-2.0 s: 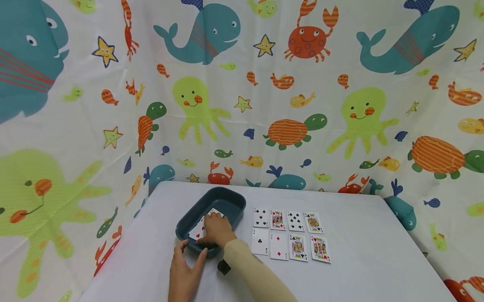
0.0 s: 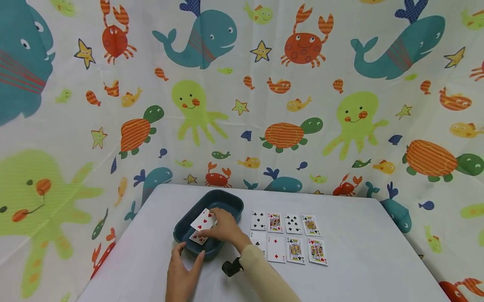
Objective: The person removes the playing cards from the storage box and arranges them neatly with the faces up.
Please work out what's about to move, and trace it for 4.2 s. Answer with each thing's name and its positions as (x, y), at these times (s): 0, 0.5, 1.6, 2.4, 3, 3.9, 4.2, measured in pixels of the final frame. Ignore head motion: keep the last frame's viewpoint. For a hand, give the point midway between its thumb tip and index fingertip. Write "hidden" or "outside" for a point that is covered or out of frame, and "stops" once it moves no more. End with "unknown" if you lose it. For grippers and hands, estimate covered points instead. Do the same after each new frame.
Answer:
three of hearts card: (203, 221) (212, 211) (250, 223) (258, 251) (258, 271) (259, 281) (259, 282)
right hand: (199, 224) (207, 215) (242, 226) (252, 253) (254, 276) (256, 287) (256, 287)

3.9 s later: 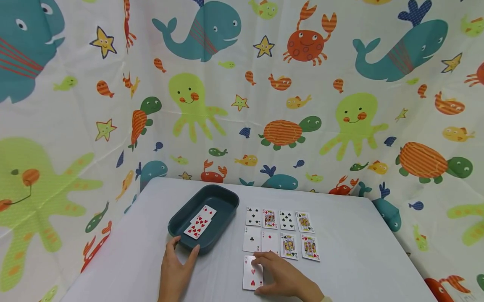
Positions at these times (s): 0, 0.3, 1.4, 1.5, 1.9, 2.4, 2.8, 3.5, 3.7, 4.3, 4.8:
three of hearts card: (253, 273) (252, 274) (269, 268) stops
right hand: (249, 280) (248, 279) (246, 234) (244, 232) (238, 223) (226, 213) (215, 209) (197, 209) (192, 215) (190, 225) (190, 229)

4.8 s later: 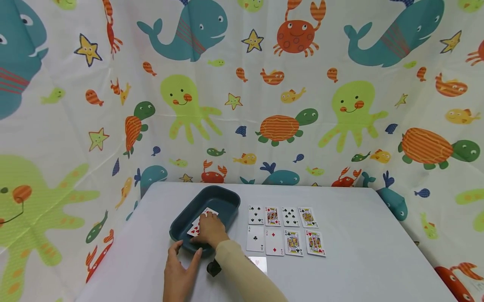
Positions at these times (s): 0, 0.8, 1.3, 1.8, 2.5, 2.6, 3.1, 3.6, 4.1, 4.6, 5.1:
ten of hearts card: (199, 224) (197, 225) (194, 221) (201, 215) (219, 212) (222, 213) (240, 219) (259, 230) (275, 253) (277, 265) (279, 273)
right hand: (192, 232) (192, 231) (187, 226) (192, 217) (212, 216) (215, 217) (233, 221) (252, 232) (267, 256) (269, 272) (271, 281)

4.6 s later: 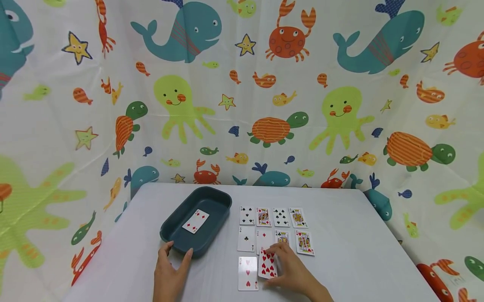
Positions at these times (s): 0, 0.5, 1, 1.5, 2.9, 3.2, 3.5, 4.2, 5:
right hand: (259, 271) (261, 280) (261, 279) (261, 248) (227, 205) (216, 201) (207, 200) (190, 201) (183, 217)

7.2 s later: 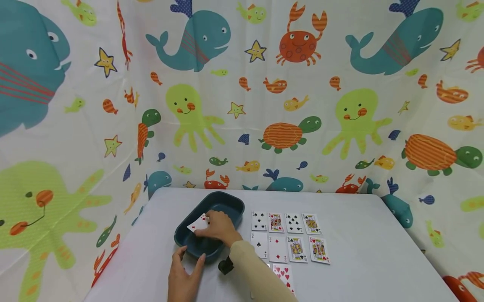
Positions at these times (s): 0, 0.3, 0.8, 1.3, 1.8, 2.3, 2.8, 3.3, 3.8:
four of diamonds card: (200, 224) (202, 222) (206, 219) (217, 216) (234, 220) (258, 227) (278, 241) (294, 258) (301, 276)
right hand: (195, 226) (198, 223) (202, 219) (213, 217) (231, 221) (254, 229) (275, 244) (292, 262) (296, 277)

